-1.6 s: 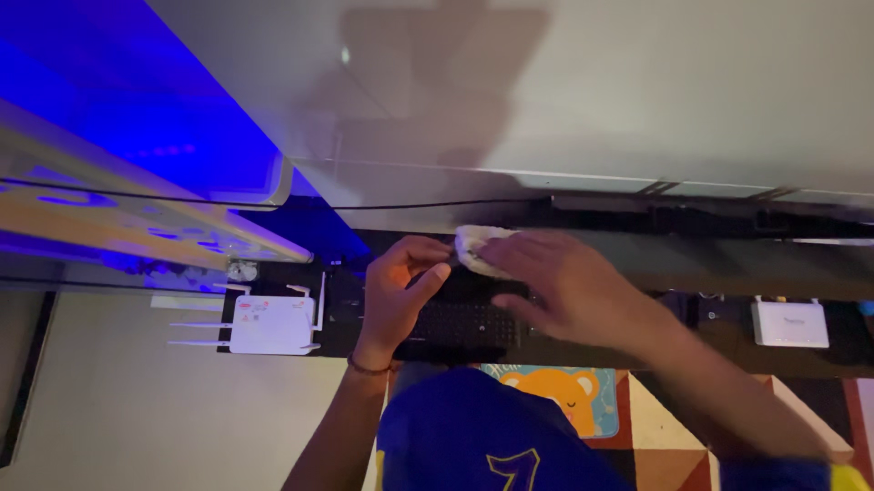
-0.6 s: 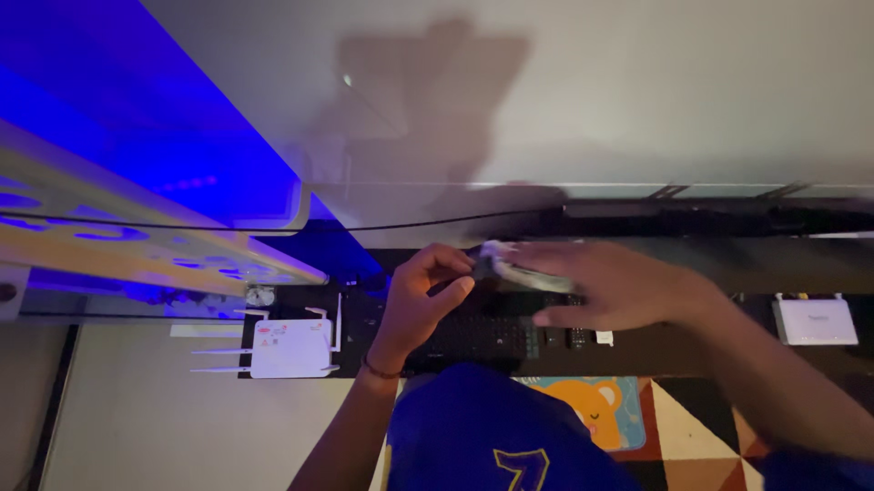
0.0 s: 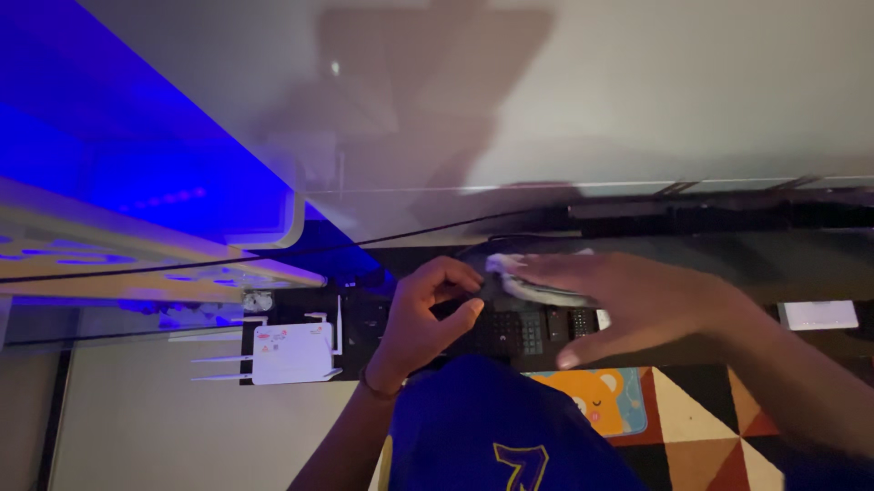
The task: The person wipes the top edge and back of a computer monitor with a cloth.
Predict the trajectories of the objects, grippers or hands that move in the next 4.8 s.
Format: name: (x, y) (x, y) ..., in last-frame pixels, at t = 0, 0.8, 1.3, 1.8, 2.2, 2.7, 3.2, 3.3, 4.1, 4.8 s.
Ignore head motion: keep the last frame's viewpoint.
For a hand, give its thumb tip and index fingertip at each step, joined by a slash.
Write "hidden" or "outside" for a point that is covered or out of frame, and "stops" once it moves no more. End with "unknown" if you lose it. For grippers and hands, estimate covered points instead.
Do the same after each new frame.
white cleaning cloth: (530, 280) (554, 269) (551, 279) (558, 285) (500, 274) (516, 270) (518, 275) (495, 283) (527, 280) (529, 283)
left hand: (478, 304)/(472, 290) (483, 307)/(473, 293) (484, 308)/(474, 292) (486, 309)/(476, 293) (486, 309)/(474, 293) (486, 309)/(467, 297) (484, 307)/(451, 297) (481, 309)/(448, 295) (481, 311)/(476, 290) (479, 311)/(469, 294)
right hand: (558, 365)/(510, 261) (570, 350)/(533, 254) (576, 373)/(533, 268) (565, 331)/(536, 263) (517, 293)/(496, 266) (538, 282)/(518, 267) (538, 281)/(528, 270) (522, 298)/(506, 285) (551, 296)/(521, 267) (561, 303)/(526, 275)

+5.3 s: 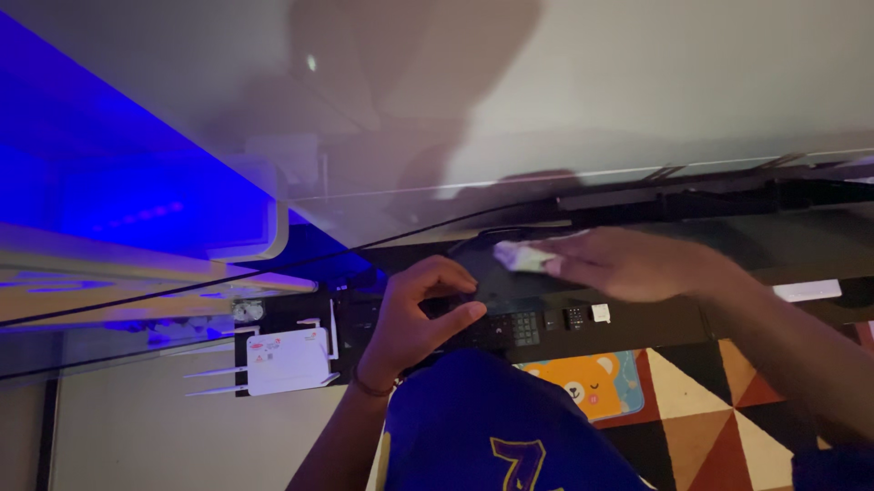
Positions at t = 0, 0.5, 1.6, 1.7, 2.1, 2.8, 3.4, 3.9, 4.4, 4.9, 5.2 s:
white cleaning cloth: (526, 256) (575, 255) (528, 274) (563, 262) (492, 274) (499, 270) (529, 245) (576, 246) (558, 256) (541, 241) (598, 233)
left hand: (479, 308)/(468, 291) (477, 310)/(468, 293) (475, 305)/(464, 291) (475, 305)/(464, 291) (474, 305)/(454, 295) (471, 311)/(453, 298) (468, 310)/(462, 288) (467, 309)/(462, 285) (449, 289)/(451, 272) (486, 293)/(475, 271) (487, 299)/(476, 273)
right hand: (552, 266)/(535, 247) (596, 264)/(582, 248) (555, 291)/(523, 259) (585, 278)/(560, 247) (498, 296)/(471, 260) (518, 279)/(495, 256) (542, 249)/(540, 250) (596, 250)/(582, 245) (598, 259)/(567, 249) (568, 246)/(560, 249) (618, 237)/(618, 248)

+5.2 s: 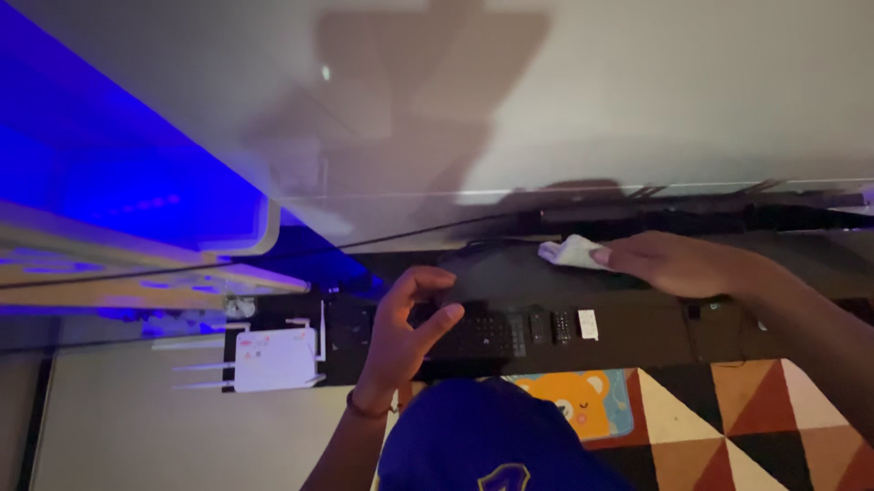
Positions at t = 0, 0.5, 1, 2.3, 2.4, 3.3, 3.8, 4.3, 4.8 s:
white cleaning cloth: (574, 252) (516, 263) (534, 255) (581, 248) (566, 248) (553, 255) (586, 255) (586, 276) (556, 247)
left hand: (458, 311)/(449, 285) (428, 305)/(421, 279) (513, 305)/(511, 290) (520, 298)/(516, 287) stops
right hand: (591, 257)/(595, 267) (546, 267)/(530, 267) (561, 261)/(536, 247) (613, 255)/(593, 239) (591, 254)/(570, 238) (572, 290)/(550, 246) (624, 328)/(581, 237) (654, 382)/(574, 259) (592, 261)/(548, 235)

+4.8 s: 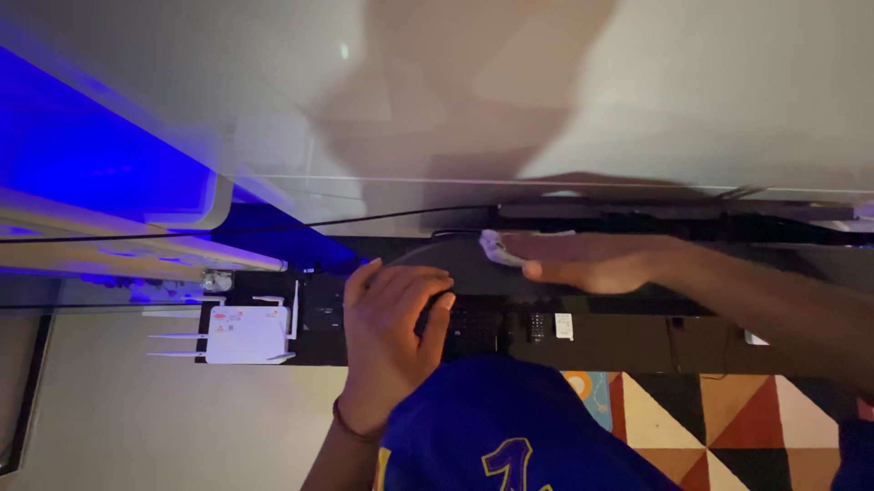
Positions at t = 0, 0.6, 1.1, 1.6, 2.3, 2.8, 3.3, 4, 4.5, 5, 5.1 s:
white cleaning cloth: (508, 247) (525, 238) (568, 257) (564, 255) (558, 251) (577, 252) (634, 257) (614, 260) (498, 255) (671, 255) (712, 256)
left hand: (448, 298)/(447, 287) (503, 306)/(500, 290) (513, 298)/(511, 287) (516, 294)/(514, 283) (519, 292)/(517, 283) (519, 290)/(514, 281) (519, 287)/(517, 280) (518, 281)/(514, 270) (507, 280)/(485, 233) (496, 279)/(494, 268) (502, 281)/(500, 268)
right hand: (534, 264)/(508, 233) (541, 242)/(530, 225) (617, 264)/(566, 242) (612, 270)/(568, 241) (595, 257)/(549, 242) (612, 271)/(582, 237) (674, 285)/(627, 242) (619, 306)/(599, 234) (503, 280)/(490, 240) (696, 281)/(677, 253) (737, 278)/(716, 250)

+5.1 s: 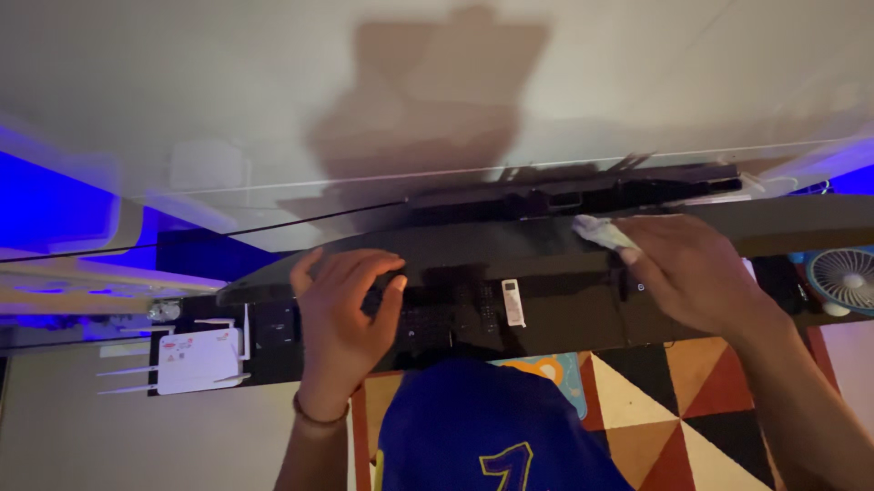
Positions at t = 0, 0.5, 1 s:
white cleaning cloth: (604, 233) (593, 244) (649, 244)
left hand: (401, 280)/(397, 267) (530, 284)/(529, 265) (540, 273)/(536, 261)
right hand: (625, 252)/(609, 227) (579, 293)/(560, 259) (647, 293)/(619, 266)

